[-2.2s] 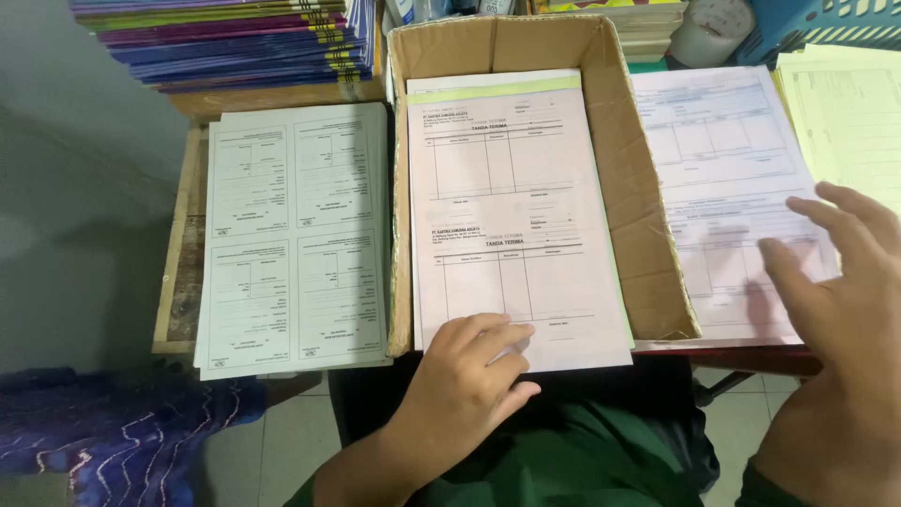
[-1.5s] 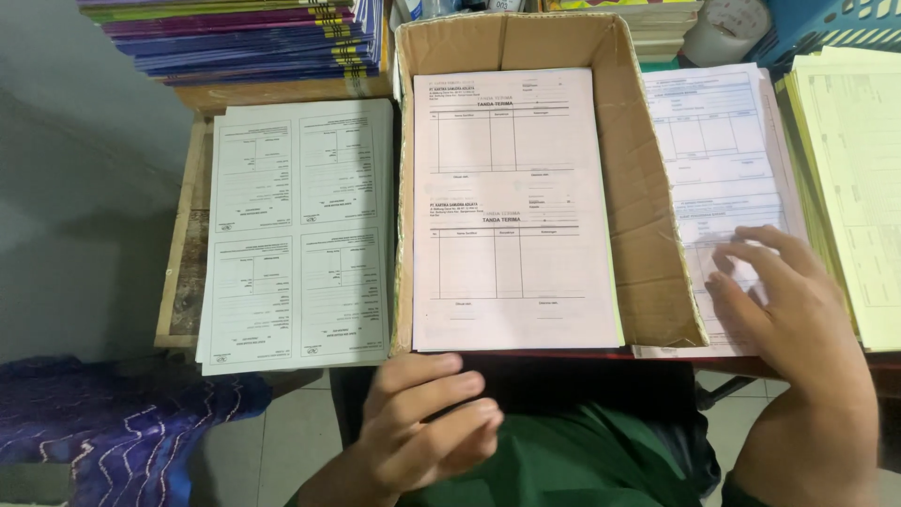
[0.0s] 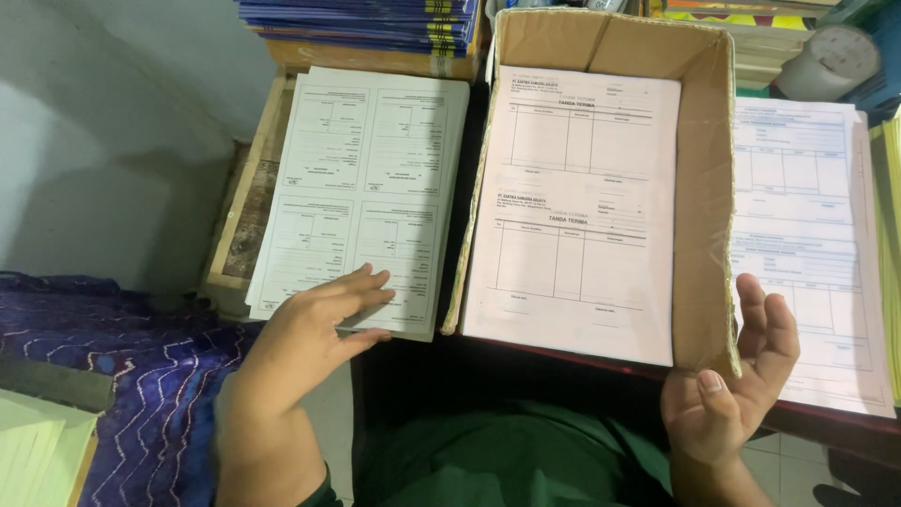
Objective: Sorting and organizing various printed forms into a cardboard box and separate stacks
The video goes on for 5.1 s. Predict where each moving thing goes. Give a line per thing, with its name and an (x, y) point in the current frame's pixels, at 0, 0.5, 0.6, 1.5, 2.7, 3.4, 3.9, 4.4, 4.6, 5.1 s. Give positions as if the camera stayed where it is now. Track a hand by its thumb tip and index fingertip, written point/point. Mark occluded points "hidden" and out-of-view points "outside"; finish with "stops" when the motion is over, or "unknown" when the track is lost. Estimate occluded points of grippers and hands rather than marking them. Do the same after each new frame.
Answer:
white four-panel form: (363, 197) (365, 198) (363, 199) (412, 227) (675, 233) (619, 244) (592, 242) (574, 219) (573, 218) (571, 197)
left hand: (386, 339)/(393, 296) (366, 296)/(355, 280) (367, 295)/(355, 282) (467, 390)/(443, 360) (512, 330)/(505, 324) (578, 376)/(602, 379) (618, 408)/(627, 396) (594, 372)/(612, 362) (592, 377)/(613, 364) (587, 357)/(603, 321)
right hand: (709, 377)/(777, 304) (716, 364)/(803, 316) (717, 357)/(831, 332) (526, 440)/(542, 366) outside/(882, 301) (665, 347)/(674, 337) (684, 365)/(647, 310) (745, 437)/(745, 346) (874, 452)/(879, 412) outside

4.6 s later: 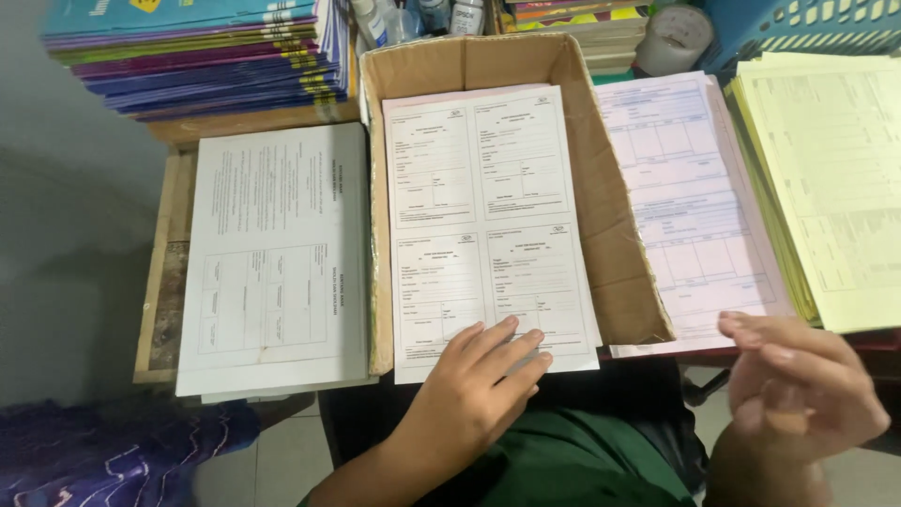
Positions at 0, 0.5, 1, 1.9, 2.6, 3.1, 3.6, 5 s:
white four-panel form: (483, 228) (478, 209) stops
left hand: (528, 377)/(542, 360) (521, 359)/(523, 322) (517, 426)/(508, 407) (344, 333)/(334, 318) (325, 348)/(313, 321) (326, 344)/(310, 320) (330, 343)/(316, 318) (312, 372)/(305, 321)
right hand: (776, 382)/(770, 345) (802, 278)/(855, 236) (824, 263)/(831, 262) (837, 338)/(835, 266) (858, 331)/(848, 294) (864, 329)/(847, 295) (855, 337)/(845, 279) (878, 329)/(854, 287)

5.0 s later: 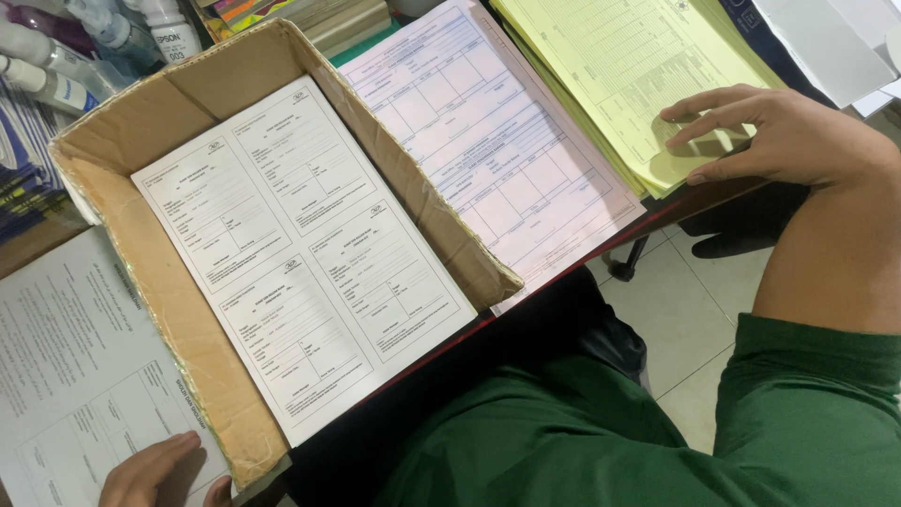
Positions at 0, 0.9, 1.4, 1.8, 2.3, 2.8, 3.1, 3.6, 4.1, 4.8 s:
left hand: (231, 483)/(195, 438) (228, 492)/(197, 437) (229, 491)/(195, 436) (230, 492)/(197, 436) (230, 489)/(196, 436) (229, 489)/(196, 437) (231, 490)/(197, 437) (236, 495)/(199, 438) (238, 501)/(200, 438) (230, 487)/(198, 439)
right hand: (696, 179)/(666, 149) (700, 168)/(643, 182) (703, 168)/(643, 183) (702, 170)/(643, 181) (684, 186)/(643, 175) (680, 187)/(647, 174) (681, 185)/(651, 170) (682, 188)/(655, 168) (683, 183)/(657, 168) (688, 163)/(684, 158)

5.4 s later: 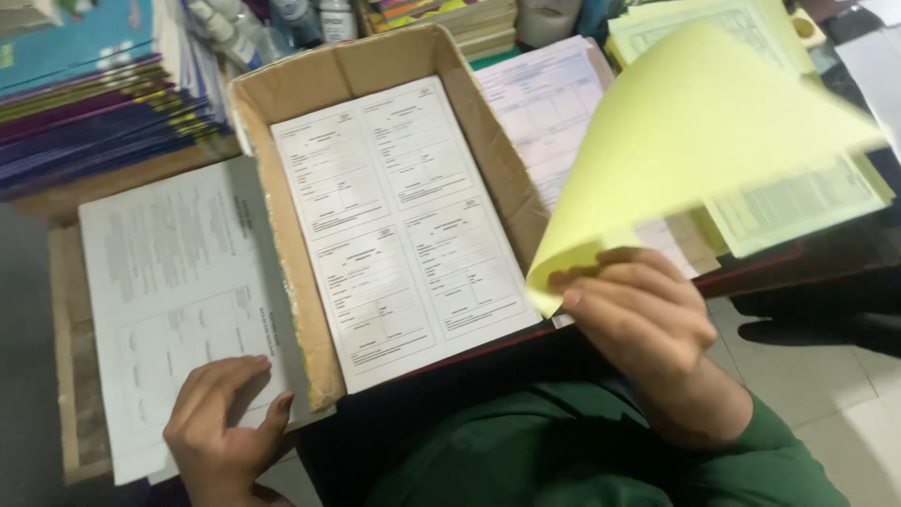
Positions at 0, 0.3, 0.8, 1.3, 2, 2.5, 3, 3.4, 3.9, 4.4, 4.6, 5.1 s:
yellow printed form: (697, 148) (502, 237) (402, 253) (383, 251) (398, 274) (395, 246) (388, 220) (396, 217) stops
white sheet with text and signature boxes: (190, 310) (190, 310) (190, 310) (190, 310) (190, 310) (190, 310) (190, 310) (184, 300) (187, 300) (180, 296) (175, 299) (86, 328)
left hand: (293, 388)/(265, 366) (287, 385)/(266, 373) (272, 389)/(256, 387) (372, 415)/(372, 367) (358, 357)/(355, 346) (347, 380)/(346, 381) (275, 419)/(244, 373) (273, 409)/(224, 355) (261, 415)/(227, 367) (194, 382)/(172, 363) (177, 389)/(177, 353) (27, 460)/outside
right hand: (563, 298)/(565, 295) (414, 375)/(404, 374) (395, 401)/(363, 383) (412, 403)/(410, 391) (480, 302)/(489, 300) (488, 363)/(483, 365) (450, 380)/(421, 337) (445, 374)/(419, 326) (444, 369)/(421, 327) stops

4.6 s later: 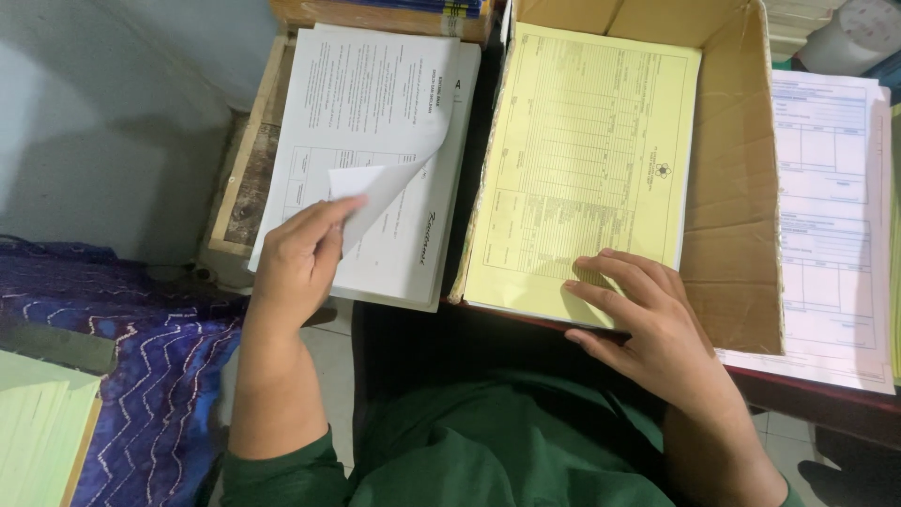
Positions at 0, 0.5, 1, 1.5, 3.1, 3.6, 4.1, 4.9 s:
white sheet with text and signature boxes: (366, 148) (295, 135) (283, 174) (461, 265) hidden hidden hidden hidden
left hand: (338, 224)/(354, 195) (226, 216)/(124, 195) (206, 225)/(150, 197) (494, 405)/(503, 385) (372, 319)/(386, 234) (454, 312)/(429, 243) (475, 321)/(442, 241) (457, 363)/(464, 251)
right hand: (568, 334)/(569, 287) (570, 332)/(569, 287) (571, 332)/(570, 290) (571, 434)/(561, 310) unknown

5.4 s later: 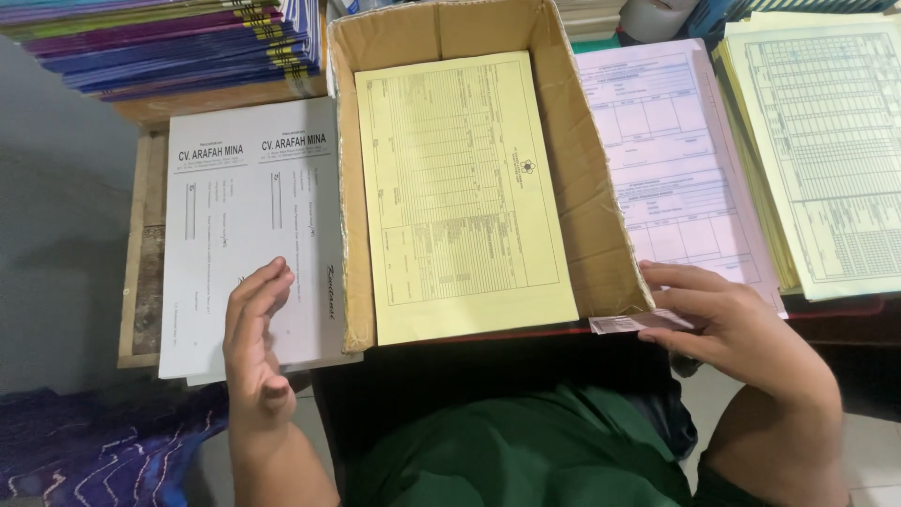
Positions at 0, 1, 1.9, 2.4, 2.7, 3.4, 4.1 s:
pink form with blue tables: (669, 183) (672, 183) (676, 156) (453, 204) (455, 198) stops
left hand: (273, 387)/(290, 282) (267, 377)/(298, 285) (324, 348)/(314, 315) (306, 366)/(298, 309) (293, 360)/(295, 318) (258, 313)/(241, 310) (247, 304)/(240, 315)
right hand: (648, 339)/(651, 326) (653, 307)/(638, 268) (746, 251)/(723, 236) (456, 346)/(428, 322) (447, 347)/(424, 321) (444, 338)/(425, 313) (444, 339)/(424, 313)

